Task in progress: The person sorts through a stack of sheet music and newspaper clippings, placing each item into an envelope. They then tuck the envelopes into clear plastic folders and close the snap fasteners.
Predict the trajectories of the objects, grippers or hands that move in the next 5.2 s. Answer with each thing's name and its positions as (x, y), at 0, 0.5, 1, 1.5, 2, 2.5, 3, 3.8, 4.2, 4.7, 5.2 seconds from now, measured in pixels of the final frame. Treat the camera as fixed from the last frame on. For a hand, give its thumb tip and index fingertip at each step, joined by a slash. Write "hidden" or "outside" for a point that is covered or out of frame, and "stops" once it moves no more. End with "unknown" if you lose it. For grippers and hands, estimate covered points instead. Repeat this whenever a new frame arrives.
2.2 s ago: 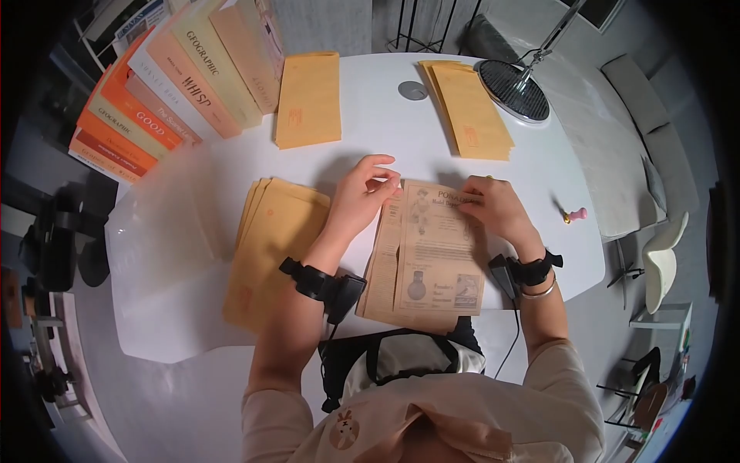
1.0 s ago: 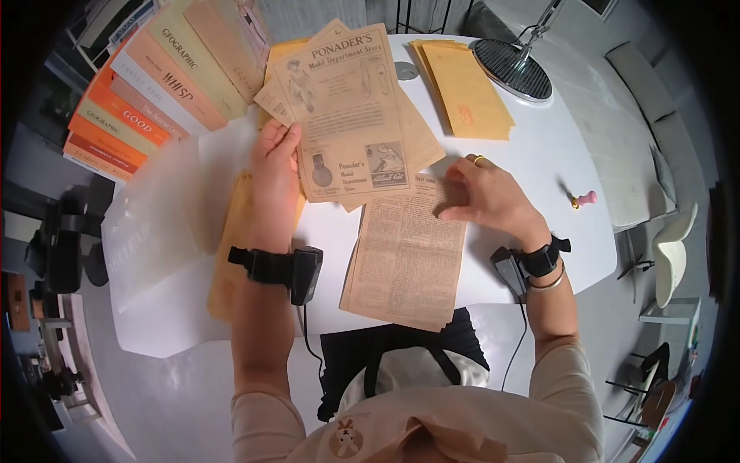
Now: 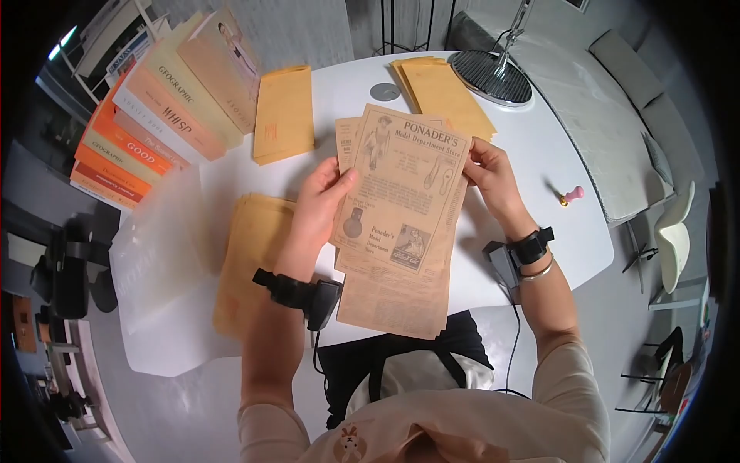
Ponader's vintage newspaper sheets: (404, 191) (392, 174) (397, 176) (406, 164) (401, 186) (408, 192) (412, 180) (426, 193) (422, 207) stops
left hand: (354, 170)/(360, 160) (344, 163)/(347, 152) (343, 164)/(356, 158) (327, 156)/(342, 160) (341, 160)/(356, 152) (358, 164)/(369, 154) (397, 187)/(402, 185) (405, 199)/(408, 193) stops
right hand: (458, 154)/(451, 156) (437, 166)/(424, 168) (440, 164)/(429, 166) (460, 147)/(446, 161) (443, 157)/(429, 155) (443, 159)/(427, 158) (457, 149)/(442, 145) (462, 138)/(464, 121) (459, 150)/(457, 141) (448, 154)/(449, 147) (457, 146)/(460, 138)

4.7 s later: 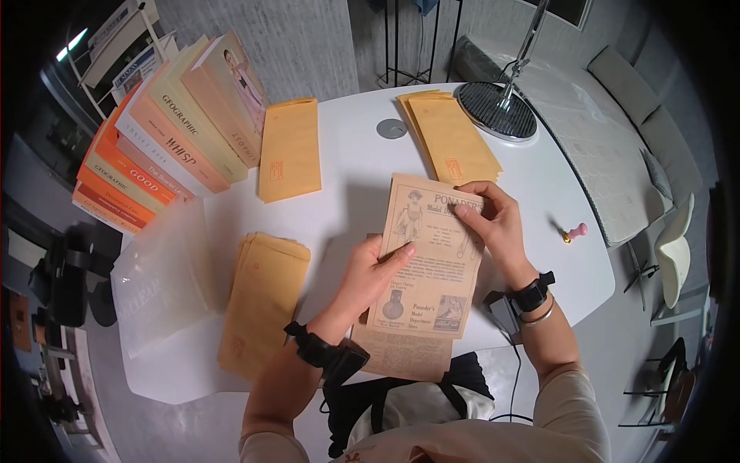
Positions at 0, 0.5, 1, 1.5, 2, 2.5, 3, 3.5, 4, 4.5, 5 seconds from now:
Ponader's vintage newspaper sheets: (430, 256) (433, 253) (430, 250) (423, 257) (411, 235) (420, 221) (418, 223) (433, 246) (446, 254) (448, 259) hidden
yellow paper envelope: (264, 303) (264, 303) (264, 303) (264, 303) (264, 303) (264, 303) (267, 301) (314, 275) (327, 279) (369, 273) (414, 290)
left hand: (413, 247)/(416, 242) (415, 247)/(417, 246) (409, 246)/(413, 238) (377, 238)/(382, 228) (364, 214)/(375, 213) (330, 283)/(278, 217) (295, 309)/(253, 258) (348, 301)/(331, 232) (363, 305)/(356, 238) (398, 301)/(386, 225) (409, 258)/(400, 237)
right hand: (458, 203)/(459, 195) (467, 195)/(470, 185) (492, 187)/(489, 164) (454, 223)/(440, 210) (453, 220)/(450, 209) (444, 227)/(438, 217) (444, 227)/(439, 219) (455, 241)/(447, 228) (461, 246)/(455, 228) (445, 236)/(443, 228) (467, 202)/(448, 193)

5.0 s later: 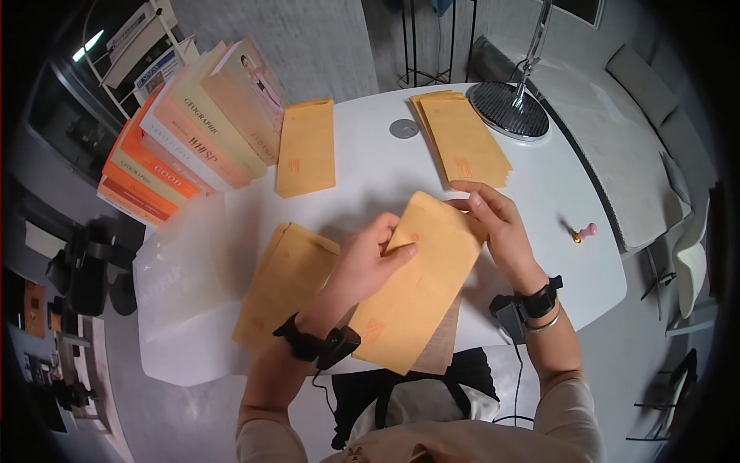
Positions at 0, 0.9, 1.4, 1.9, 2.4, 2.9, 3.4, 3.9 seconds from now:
yellow paper envelope: (416, 282) (410, 302) (409, 302) (418, 293) (415, 293) (415, 285) (425, 249) (449, 149)
pink-handled brass seal stamp: (585, 233) (585, 233) (585, 233) (585, 233) (453, 212) (540, 212) (571, 232) (571, 232)
left hand: (412, 251)/(404, 231) (403, 233)/(403, 240) (395, 235)/(394, 236) (396, 255)/(395, 243) (397, 260)/(395, 245) (396, 253)/(393, 246) (391, 232)/(386, 224) (372, 217)/(368, 203)
right hand: (467, 198)/(450, 189) (429, 238)/(429, 239) (444, 241)/(452, 246) (570, 199)/(583, 180) (461, 213)/(459, 208) (544, 208)/(544, 209) (511, 245)/(511, 231) (492, 151)/(494, 145)

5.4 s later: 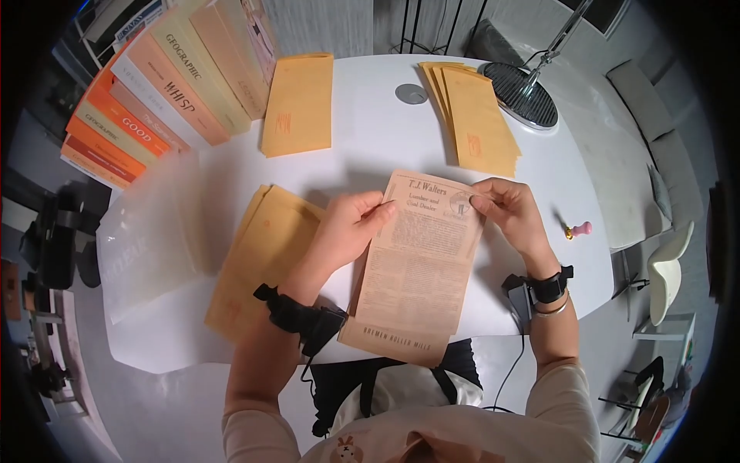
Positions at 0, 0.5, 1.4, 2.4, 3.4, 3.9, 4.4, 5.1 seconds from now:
T.J. Walters vintage newspaper sheets: (421, 253) (369, 175) (386, 241) (415, 236) (420, 232) (421, 219) (438, 212) (460, 205)
yellow paper envelope: (264, 260) (264, 260) (264, 260) (264, 260) (264, 260) (264, 260) (278, 257) (290, 252)
left hand: (394, 205)/(394, 208) (308, 149)/(318, 141) (340, 172)/(353, 165) (388, 187)/(386, 173) (368, 184)/(384, 173) (383, 219)/(356, 161) (308, 275)/(260, 211) (328, 270)/(294, 201)
right hand: (472, 199)/(465, 196) (447, 260)/(456, 216) (476, 203)/(478, 212) (448, 215)/(437, 195) (464, 208)/(452, 194) (455, 211)/(448, 206) (461, 205)/(453, 202) (476, 191)/(465, 185)

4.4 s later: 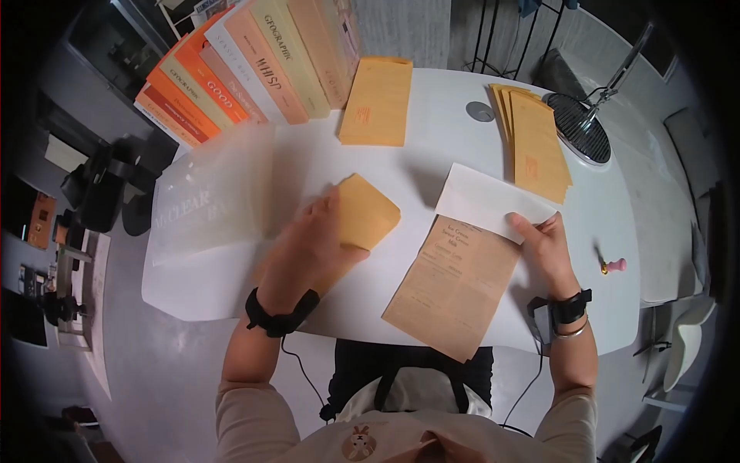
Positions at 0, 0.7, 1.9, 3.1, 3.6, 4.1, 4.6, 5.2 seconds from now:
yellow paper envelope: (338, 235) (353, 231) (443, 241) (458, 288) (476, 270) (468, 271) (459, 278) (487, 234)
left hand: (364, 254)/(332, 189) (384, 252)/(368, 183) (481, 279)/(501, 205) (477, 219)/(473, 223) (462, 232)/(468, 207) (456, 243)/(463, 226) (454, 243)/(450, 240) (460, 222)/(466, 207)
right hand: (512, 216)/(505, 213) (527, 204)/(518, 198) (503, 243)/(495, 231) (495, 242)/(502, 248) (524, 223)/(527, 221) (604, 254)/(606, 251) (474, 221)/(475, 214) (628, 253)/(638, 243)

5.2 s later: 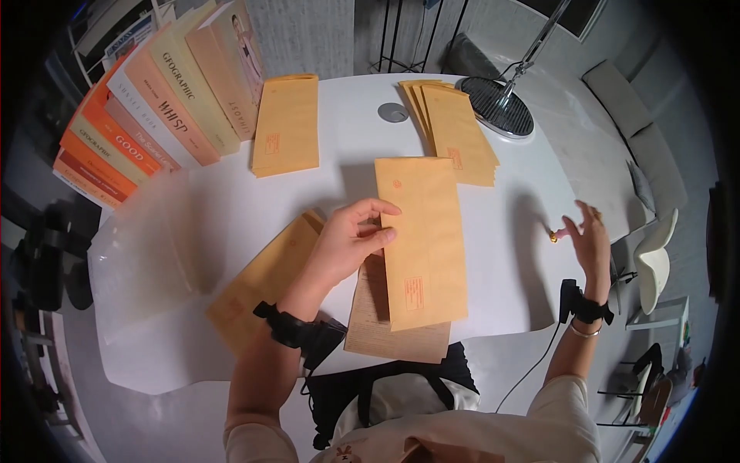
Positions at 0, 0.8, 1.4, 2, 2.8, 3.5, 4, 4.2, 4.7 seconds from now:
Spring Brook Dairy vintage newspaper sheets: (376, 317) (376, 317) (406, 289) (412, 243) (424, 222) (415, 217) stops
yellow paper envelope: (423, 242) (458, 130) stops
left hand: (393, 234)/(396, 217) (378, 209)/(373, 190) (390, 263)/(390, 202) (375, 203)/(375, 189) (401, 223)/(403, 220) (390, 214)/(387, 205) (387, 210)/(386, 199) (389, 210)/(389, 203) (396, 216)/(400, 210)
right hand: (572, 215)/(579, 203) (492, 151)/(499, 145) (446, 251)/(453, 226) (440, 232)/(429, 219) (455, 210)/(448, 196) (458, 204)/(446, 209) (460, 201)/(450, 211) (471, 192)/(456, 212) (451, 207)/(440, 192)

